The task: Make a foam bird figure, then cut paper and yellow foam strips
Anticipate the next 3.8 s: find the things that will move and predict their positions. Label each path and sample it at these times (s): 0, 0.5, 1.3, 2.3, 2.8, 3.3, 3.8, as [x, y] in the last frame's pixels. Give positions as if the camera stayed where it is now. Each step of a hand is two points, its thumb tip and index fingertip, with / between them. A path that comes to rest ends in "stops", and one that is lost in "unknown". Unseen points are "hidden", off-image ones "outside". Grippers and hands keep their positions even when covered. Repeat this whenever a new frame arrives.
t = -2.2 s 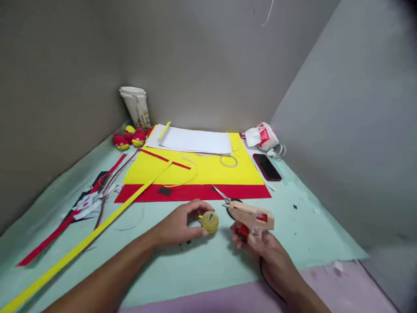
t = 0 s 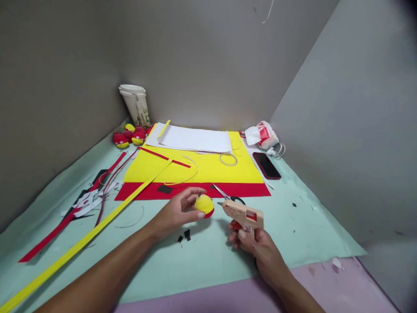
right hand: [239, 229]/[232, 225] [235, 237]/[228, 239] [235, 236]/[227, 224] [234, 236]/[227, 224] [235, 237]/[228, 231] stops

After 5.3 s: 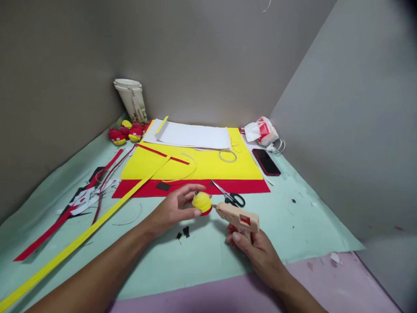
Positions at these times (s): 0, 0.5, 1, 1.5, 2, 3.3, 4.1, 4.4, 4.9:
yellow and red foam bird: [202, 204] [202, 204] [201, 202] [198, 199] [199, 202] [195, 199] [182, 184] [179, 182] [178, 181]
beige hot glue gun: [240, 218] [240, 218] [250, 212] [298, 204] [293, 210] stops
black-handled scissors: [229, 196] [229, 196] [229, 196] [229, 196] [227, 198] [254, 191] stops
left hand: [203, 212]/[205, 190] [204, 212]/[205, 190] [202, 210]/[204, 188] [202, 205]/[199, 187] [203, 210]/[201, 190] [200, 204]/[198, 188] [187, 186]/[182, 175] [183, 184]/[180, 172] [182, 183]/[178, 172]
right hand: [234, 234]/[228, 231] [234, 232]/[228, 232] [245, 224]/[237, 222] [297, 212]/[296, 203] [242, 204]/[237, 200] [214, 185]/[214, 187] [218, 185]/[216, 186] [224, 180]/[220, 177] [228, 167]/[225, 168]

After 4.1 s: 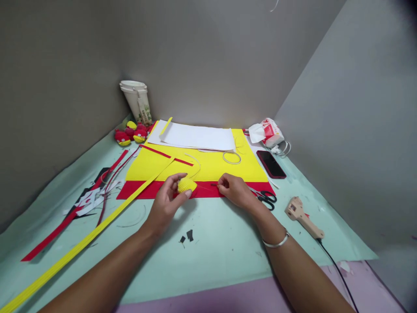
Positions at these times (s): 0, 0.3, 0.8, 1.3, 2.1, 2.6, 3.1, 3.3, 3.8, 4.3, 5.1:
yellow and red foam bird: [187, 186] [184, 184] [183, 183] [188, 187] [201, 203] [203, 207] [205, 212] [205, 212] [205, 211] [202, 202] [201, 198]
small black foam tail piece: [214, 184] [214, 184] [214, 184] [215, 183] [209, 192] [212, 198] [214, 202] [214, 202] [213, 201] [211, 194] [217, 195]
left hand: [192, 188]/[187, 176] [188, 187]/[185, 174] [187, 185]/[183, 174] [192, 189]/[188, 177] [202, 205]/[205, 186] [207, 214]/[210, 197] [207, 221]/[213, 200] [207, 221]/[214, 199] [208, 219]/[214, 200] [204, 209]/[206, 192] [203, 205]/[203, 187]
right hand: [223, 187]/[220, 188] [229, 182]/[224, 179] [233, 169]/[229, 170] [218, 184]/[216, 188] [212, 192]/[210, 194] [218, 199]/[214, 200] [220, 203]/[215, 204] [220, 201]/[215, 203] [217, 201]/[213, 203] [216, 193]/[210, 186] [222, 195]/[221, 199]

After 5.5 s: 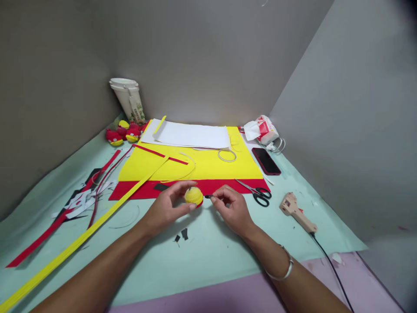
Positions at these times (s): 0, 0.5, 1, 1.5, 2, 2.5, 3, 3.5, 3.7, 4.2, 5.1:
yellow and red foam bird: [194, 197] [195, 198] [195, 198] [195, 199] [195, 200] [196, 200] [196, 201] [196, 200] [196, 203] stops
left hand: [197, 203]/[197, 185] [197, 205]/[197, 186] [198, 206]/[197, 187] [199, 206]/[197, 187] [201, 208]/[198, 189] [201, 208]/[199, 189] [201, 209]/[199, 190] [201, 209]/[199, 189] [201, 210]/[199, 191] [201, 216]/[199, 194] [203, 212]/[195, 196]

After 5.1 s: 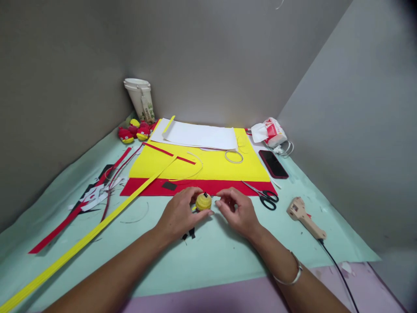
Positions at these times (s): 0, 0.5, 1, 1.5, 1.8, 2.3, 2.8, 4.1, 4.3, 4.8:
yellow and red foam bird: [203, 203] [205, 206] [207, 208] [213, 200] [211, 201] [215, 207] [217, 213] [218, 215] [218, 215] [213, 204]
left hand: [211, 211]/[202, 195] [209, 218]/[202, 197] [206, 217]/[201, 196] [200, 193]/[202, 193] [204, 196]/[213, 198] [207, 203]/[217, 201] [210, 209]/[219, 207] [212, 212]/[219, 209] [213, 212]/[219, 210] [207, 204]/[215, 198]
right hand: [218, 203]/[217, 198] [215, 212]/[210, 202] [208, 216]/[209, 201] [218, 207]/[216, 193] [215, 209]/[212, 193] [222, 186]/[212, 189] [217, 195]/[211, 201] [215, 198]/[213, 206] [215, 199]/[213, 207] [226, 186]/[220, 185]

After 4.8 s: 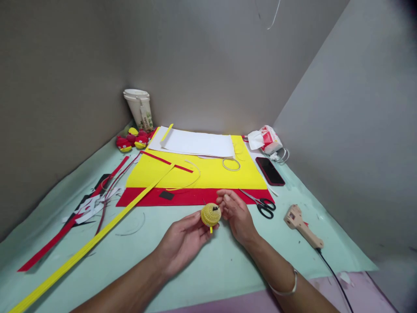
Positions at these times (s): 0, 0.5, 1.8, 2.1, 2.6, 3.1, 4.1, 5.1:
yellow and red foam bird: [210, 215] [209, 207] [210, 212] [210, 212] [210, 212] [216, 204] [212, 208] [220, 197]
small black foam tail piece: hidden [199, 200] [200, 208] [200, 208] [200, 208] [206, 199] [201, 204] [210, 190]
left hand: [205, 214]/[213, 209] [203, 212]/[207, 205] [199, 209]/[198, 212] [200, 209]/[198, 213] [199, 210]/[198, 213] [198, 210]/[196, 207] [204, 210]/[201, 215] [192, 205]/[188, 211]
right hand: [223, 196]/[218, 194] [207, 217]/[213, 200] [212, 219]/[210, 202] [212, 219]/[211, 202] [211, 219]/[210, 202] [220, 209]/[217, 198] [214, 216]/[213, 200] [222, 202]/[223, 191]

